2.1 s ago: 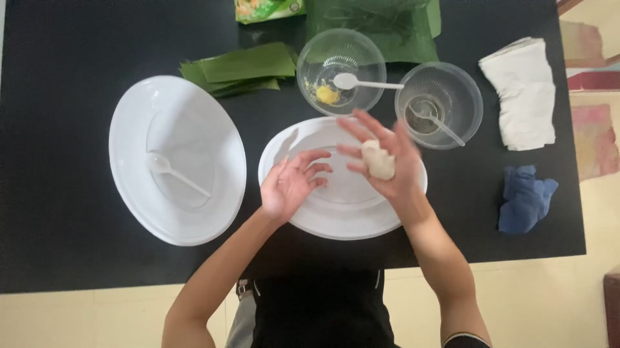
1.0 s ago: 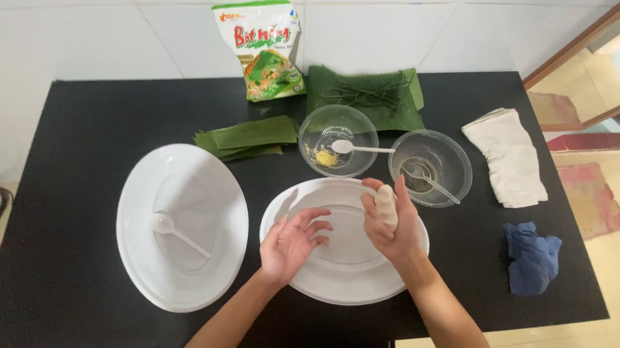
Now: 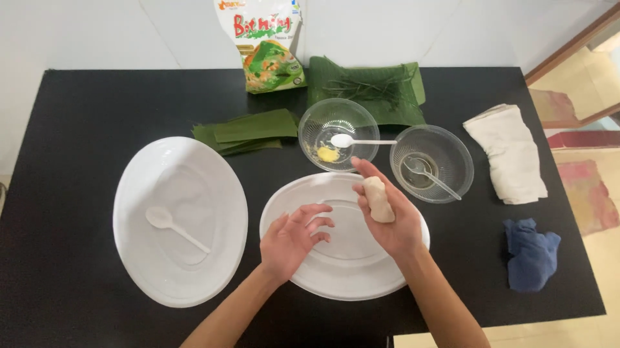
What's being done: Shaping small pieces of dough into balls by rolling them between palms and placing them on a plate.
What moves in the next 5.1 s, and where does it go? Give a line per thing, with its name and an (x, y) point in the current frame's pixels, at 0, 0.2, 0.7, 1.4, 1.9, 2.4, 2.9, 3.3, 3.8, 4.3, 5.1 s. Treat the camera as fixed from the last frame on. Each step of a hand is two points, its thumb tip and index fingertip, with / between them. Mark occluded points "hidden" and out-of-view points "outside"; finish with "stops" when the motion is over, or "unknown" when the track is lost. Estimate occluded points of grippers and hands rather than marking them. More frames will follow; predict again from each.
white dough piece: (378, 199) (375, 197) (403, 211) (382, 201) (399, 211) (377, 188) (387, 219) (398, 214) (388, 193) (386, 216) (382, 193)
right hand: (387, 184)/(365, 162) (377, 188)/(375, 163) (423, 174)/(398, 218) (400, 175)/(384, 164) (422, 179)/(399, 227) (389, 182)/(367, 162) (407, 178)/(385, 210) (422, 181)/(397, 223) (406, 175)/(370, 171) (395, 177)/(384, 214) (401, 175)/(365, 167)

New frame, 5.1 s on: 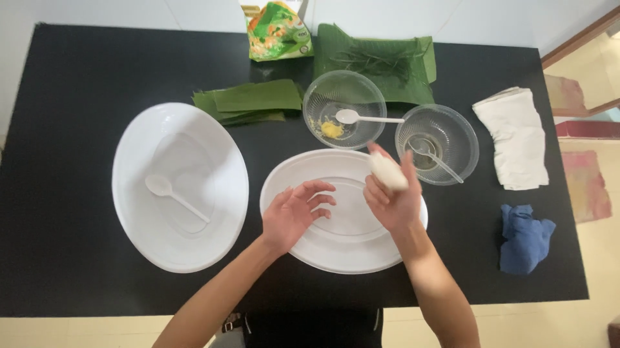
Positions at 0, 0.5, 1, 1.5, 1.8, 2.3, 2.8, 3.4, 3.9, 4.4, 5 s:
white dough piece: (387, 171) (330, 199) (307, 209) (328, 203) (331, 208) (334, 206) (329, 216) (327, 206) (328, 200) stops
clear plastic spoon: (438, 160) (438, 160) (438, 160) (438, 160) (438, 160) (438, 160) (438, 160) (438, 160) (432, 155) (439, 145) (437, 151)
left hand: (288, 185)/(325, 184) (316, 172)/(345, 179) (310, 183)/(301, 226) (345, 215)/(347, 200) (341, 220)/(343, 209) (315, 185)/(343, 187) (345, 213)/(346, 201) (328, 194)/(343, 194) (308, 181)/(336, 176) (322, 187)/(338, 188) (309, 182)/(339, 181)
right hand: (408, 153)/(372, 143) (340, 216)/(348, 158) (345, 192)/(340, 188) (369, 172)/(356, 169) (320, 215)/(314, 194) (335, 236)/(322, 177) (329, 232)/(320, 185) (409, 143)/(415, 142) (436, 158)/(436, 162) (442, 145)/(443, 149) (441, 150)/(442, 152)

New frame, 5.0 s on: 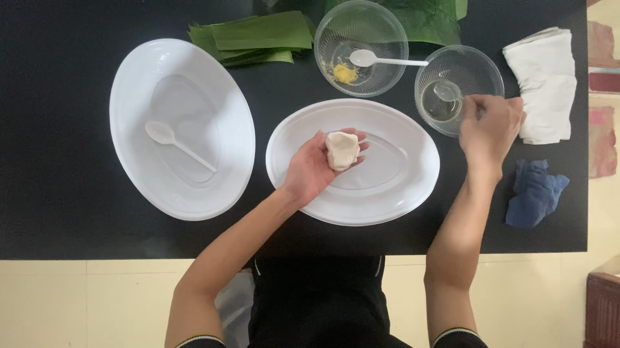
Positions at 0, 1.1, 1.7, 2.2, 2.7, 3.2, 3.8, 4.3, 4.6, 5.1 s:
white dough piece: (342, 151) (345, 150) (344, 148) (343, 157) (345, 158) (344, 170) (347, 178) (383, 155) (403, 143) (364, 169)
clear plastic spoon: (462, 101) (377, 140) (384, 143) (456, 96) (458, 110) stops
left hand: (323, 131)/(355, 132) (303, 125)/(353, 126) (298, 123)/(351, 125) (320, 129)/(356, 143) (348, 157)/(354, 128) (341, 160)/(348, 141) (305, 128)/(347, 148) (316, 142)/(367, 156) (341, 146)/(359, 153) (348, 150)/(371, 170)
right hand: (467, 100)/(466, 102) (379, 140)/(382, 139) (383, 141)/(388, 138) (467, 93)/(469, 103) (472, 87)/(476, 95) (317, 188)/(323, 145) (334, 158)/(329, 147) (351, 157)/(346, 145) (382, 129)/(374, 126) (371, 143)/(368, 177)

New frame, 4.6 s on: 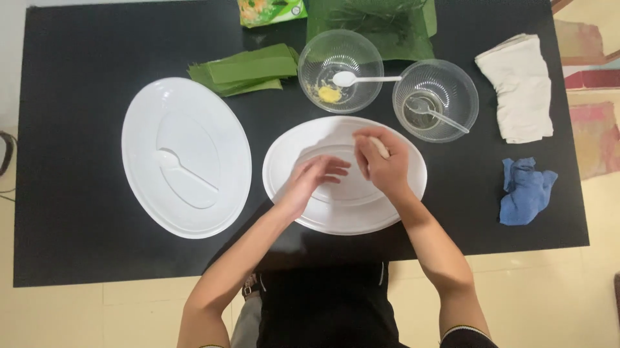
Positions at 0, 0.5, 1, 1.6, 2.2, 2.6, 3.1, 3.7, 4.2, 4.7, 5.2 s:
white dough piece: (380, 148) (349, 175) (314, 175) (309, 180) (356, 167) (389, 158) (362, 125) (385, 138) (398, 148) (314, 160) (300, 179)
left hand: (326, 156)/(344, 161) (332, 158)/(355, 175) (305, 140)/(337, 151) (318, 153)/(307, 193) (285, 148)/(348, 160) (293, 139)/(342, 149) (327, 152)/(346, 155) (335, 158)/(348, 164) (335, 161)/(349, 169) (289, 134)/(326, 135) (290, 142)/(302, 187)
right hand: (360, 137)/(352, 135) (353, 151)/(354, 182) (320, 216)/(303, 162) (346, 179)/(328, 149) (323, 170)/(321, 157) (413, 127)/(387, 171) (367, 129)/(360, 106) (406, 113)/(380, 113) (417, 115)/(396, 161) (358, 192)/(309, 146) (390, 152)/(338, 134)

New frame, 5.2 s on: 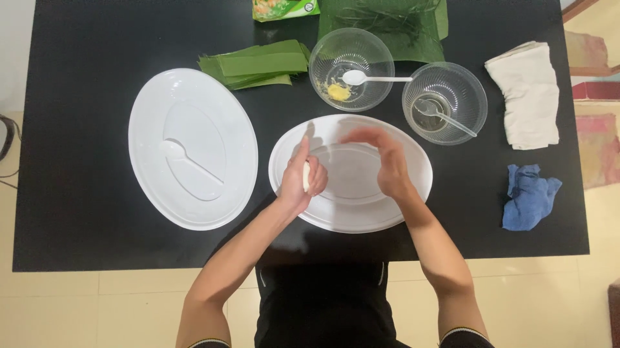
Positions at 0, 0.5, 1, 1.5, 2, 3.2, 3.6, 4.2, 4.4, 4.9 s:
white dough piece: (307, 176) (341, 154) (383, 137) (391, 130) (398, 124) (402, 152) (376, 125) (391, 156) (395, 152) (407, 142)
left hand: (299, 138)/(309, 183) (335, 151)/(349, 145) (293, 138)/(355, 151) (298, 139)/(346, 153) (300, 133)/(345, 147) (314, 145)/(344, 151) stops
right hand: (401, 151)/(348, 132) (326, 185)/(332, 131) (391, 129)/(384, 114) (431, 116)/(415, 157) (412, 115)/(390, 98) (442, 121)/(402, 146) (385, 124)/(375, 100) (385, 124)/(386, 113) (415, 116)/(395, 151) (442, 118)/(402, 154)

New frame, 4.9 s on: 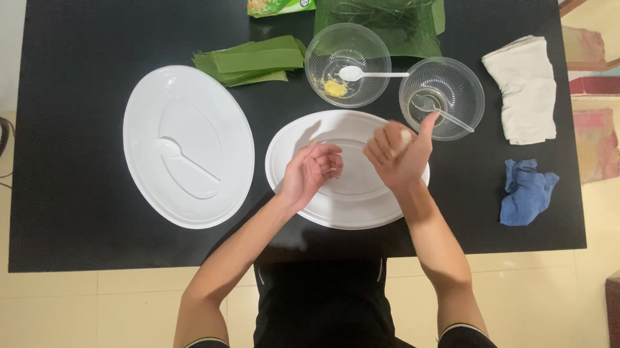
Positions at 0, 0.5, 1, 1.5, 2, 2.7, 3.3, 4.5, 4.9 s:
white dough piece: (404, 138) (392, 138) (388, 143) (401, 137) (389, 140) (319, 187) (328, 152) (377, 119) (386, 137)
left hand: (310, 141)/(341, 148) (311, 143)/(341, 149) (310, 142)/(341, 149) (311, 142)/(341, 148) (310, 142)/(340, 149) (322, 147)/(346, 167) (277, 132)/(322, 132) (307, 147)/(334, 131) (312, 151)/(341, 139)
right hand: (439, 113)/(399, 150) (423, 109)/(383, 112) (395, 114)/(385, 145) (429, 109)/(397, 149) (398, 116)/(376, 90) (433, 126)/(373, 97) (351, 183)/(323, 133) (384, 120)/(383, 100) (417, 113)/(383, 108)

